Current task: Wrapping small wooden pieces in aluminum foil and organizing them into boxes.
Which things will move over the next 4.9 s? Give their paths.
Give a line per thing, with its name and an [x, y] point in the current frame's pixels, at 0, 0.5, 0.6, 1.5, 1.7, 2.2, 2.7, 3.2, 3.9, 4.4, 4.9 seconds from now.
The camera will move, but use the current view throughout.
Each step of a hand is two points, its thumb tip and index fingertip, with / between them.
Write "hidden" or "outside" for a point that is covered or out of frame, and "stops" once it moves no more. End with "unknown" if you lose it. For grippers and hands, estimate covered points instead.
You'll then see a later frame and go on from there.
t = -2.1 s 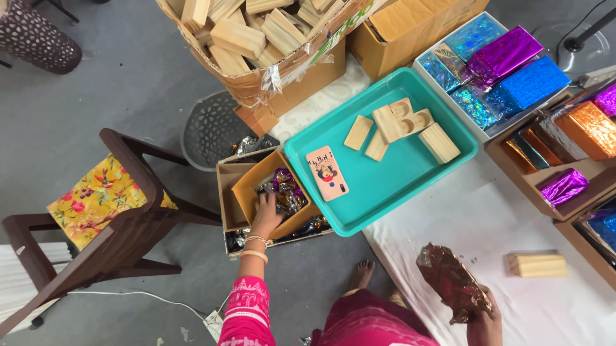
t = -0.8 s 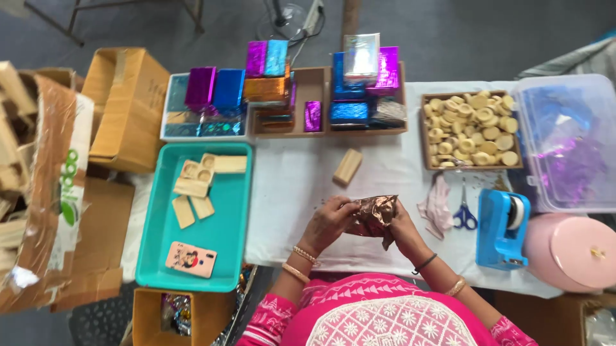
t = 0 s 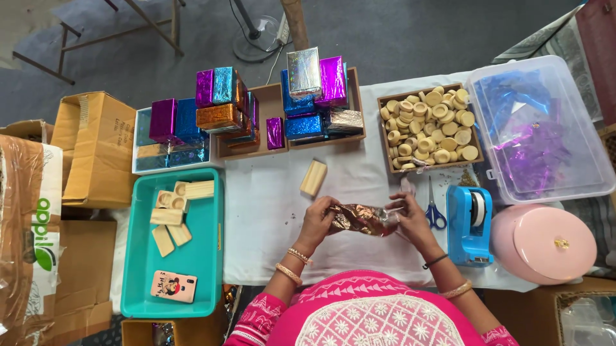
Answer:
copper and silver foil sheet: [361, 219] [353, 208] [352, 211] [335, 218] [340, 209] [343, 220] [338, 213] [330, 209] [340, 208] [343, 210] [334, 208]
left hand: [334, 212]/[338, 206] [338, 206]/[334, 203] [338, 208]/[335, 204] [304, 197]/[303, 199] [308, 207]/[306, 203] [335, 232]/[338, 209] [335, 243]/[330, 211] [322, 233]/[323, 223] [342, 242]/[339, 211] [351, 241]/[342, 216] [339, 244]/[328, 221]
right hand: [395, 214]/[391, 199] [368, 212]/[366, 205] [359, 214]/[355, 207] [368, 230]/[368, 228] [370, 227]/[369, 226] [373, 213]/[364, 208] [360, 219]/[355, 198] [363, 212]/[353, 195] [365, 200]/[359, 187] [350, 212]/[349, 197] [344, 205]/[342, 176]

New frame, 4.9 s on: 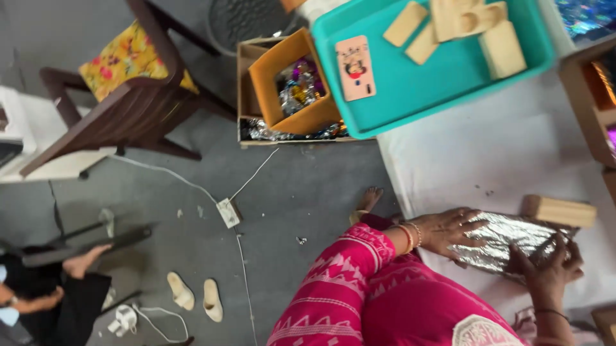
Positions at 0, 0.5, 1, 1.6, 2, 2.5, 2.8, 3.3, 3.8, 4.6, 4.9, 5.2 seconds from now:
copper and silver foil sheet: [505, 242] [505, 259] [498, 249] [502, 250] [506, 255] [499, 259] [497, 248] [527, 234] [525, 223] [561, 247] [569, 251] [562, 247]
rectangular wooden block: [560, 211] [560, 211] [560, 211] [560, 211] [560, 211] [557, 216] [562, 219] [600, 287] [555, 252] [554, 249] [560, 247] [554, 244]
left hand: [462, 263]/[487, 243] [453, 273]/[482, 254] [453, 269]/[479, 249] [451, 265]/[479, 249] [477, 264]/[485, 254] [464, 272]/[508, 270] [479, 272]/[505, 259] [499, 271]/[543, 253] [517, 267]/[540, 245] [499, 262]/[517, 260] [500, 261]/[519, 262] [491, 256]/[515, 256]
right hand: [512, 251]/[557, 239] [510, 267]/[565, 243] [505, 264]/[555, 238] [502, 267]/[557, 238] [507, 265]/[560, 243] [561, 235]/[596, 215] [543, 235]/[579, 218] [583, 285]/[583, 279] [551, 258]/[560, 249] [539, 262]/[559, 243] [541, 260]/[574, 241] [538, 259]/[580, 243]

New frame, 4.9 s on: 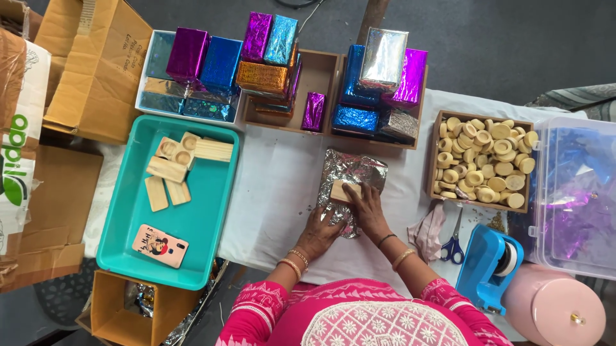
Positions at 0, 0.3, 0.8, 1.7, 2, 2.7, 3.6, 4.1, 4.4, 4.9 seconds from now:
copper and silver foil sheet: [352, 188] [351, 189] [349, 195] [349, 200] stops
left hand: [339, 232]/[346, 221] [336, 232]/[343, 219] [334, 207]/[340, 181] [345, 176]/[342, 171] [337, 203]/[343, 198] [331, 202]/[349, 185] [331, 206]/[342, 202] [332, 207]/[337, 203] stops
right hand: [354, 205]/[345, 184] [352, 206]/[349, 181] [357, 221]/[361, 190] [366, 218]/[358, 194] [364, 213]/[363, 194] [371, 199]/[372, 193] [382, 202]/[374, 196] [353, 206]/[350, 199] [367, 212]/[361, 205] [347, 202]/[345, 186]

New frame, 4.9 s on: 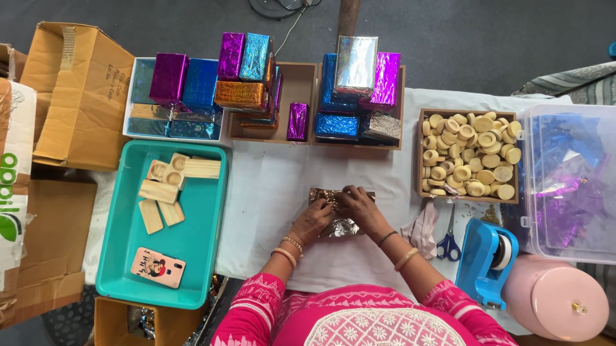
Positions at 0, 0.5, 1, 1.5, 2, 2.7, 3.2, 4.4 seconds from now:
copper and silver foil sheet: [341, 210] [338, 211] [340, 214] [346, 206] [346, 197] [338, 197] [335, 197] [341, 198]
left hand: [326, 218]/[331, 214] [310, 222]/[318, 215] [337, 210]/[340, 187] [335, 208]/[343, 185] [334, 208]/[342, 185] [326, 227]/[331, 202] [320, 192]/[317, 189] [331, 198]/[329, 176]
right hand: [342, 210]/[339, 195] [345, 211]/[338, 194] [347, 209]/[340, 193] [353, 223]/[350, 210] [356, 203]/[357, 196] [351, 195]/[355, 192] stops

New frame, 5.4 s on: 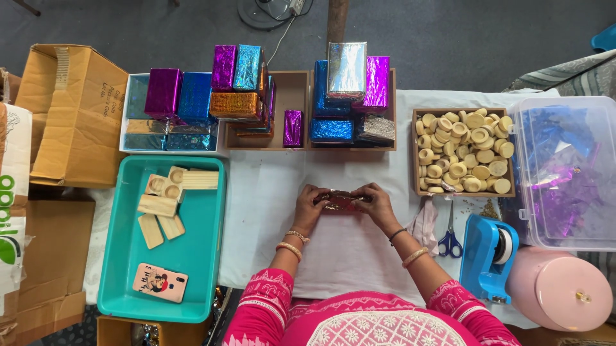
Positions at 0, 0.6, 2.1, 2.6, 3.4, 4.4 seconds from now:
left hand: [330, 203]/[329, 191] [329, 203]/[325, 199] [343, 216]/[345, 200] [341, 215]/[346, 195] [335, 214]/[343, 192] [333, 210]/[344, 189]
right hand: [353, 203]/[352, 193] [355, 199]/[359, 198] [360, 195]/[369, 201] [360, 194]/[366, 195] [490, 253]/[491, 251] [498, 270]/[498, 271]

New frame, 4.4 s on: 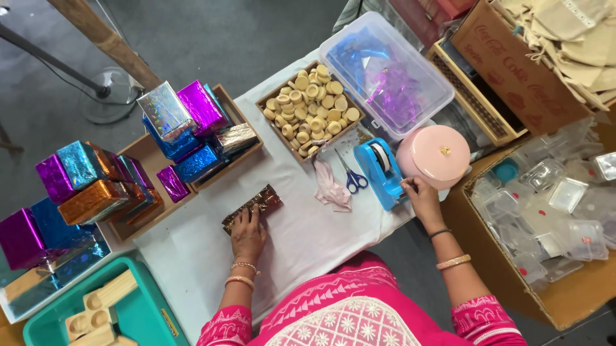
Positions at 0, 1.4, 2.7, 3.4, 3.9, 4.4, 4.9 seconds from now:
copper and silver foil sheet: [253, 209] [254, 205] [257, 213] [255, 213] [259, 211] [261, 208] [270, 202]
left hand: [259, 226]/[255, 203] [260, 225]/[256, 201] [272, 231]/[262, 206] [272, 230]/[261, 209] [271, 230]/[262, 209] [269, 230]/[259, 208] [269, 225]/[255, 207]
right hand: [403, 184]/[405, 184] [396, 238]/[398, 236] [265, 201]/[270, 198] [261, 201]/[265, 191] [271, 196]/[274, 189] [276, 196]/[282, 185] [278, 210]/[291, 198]

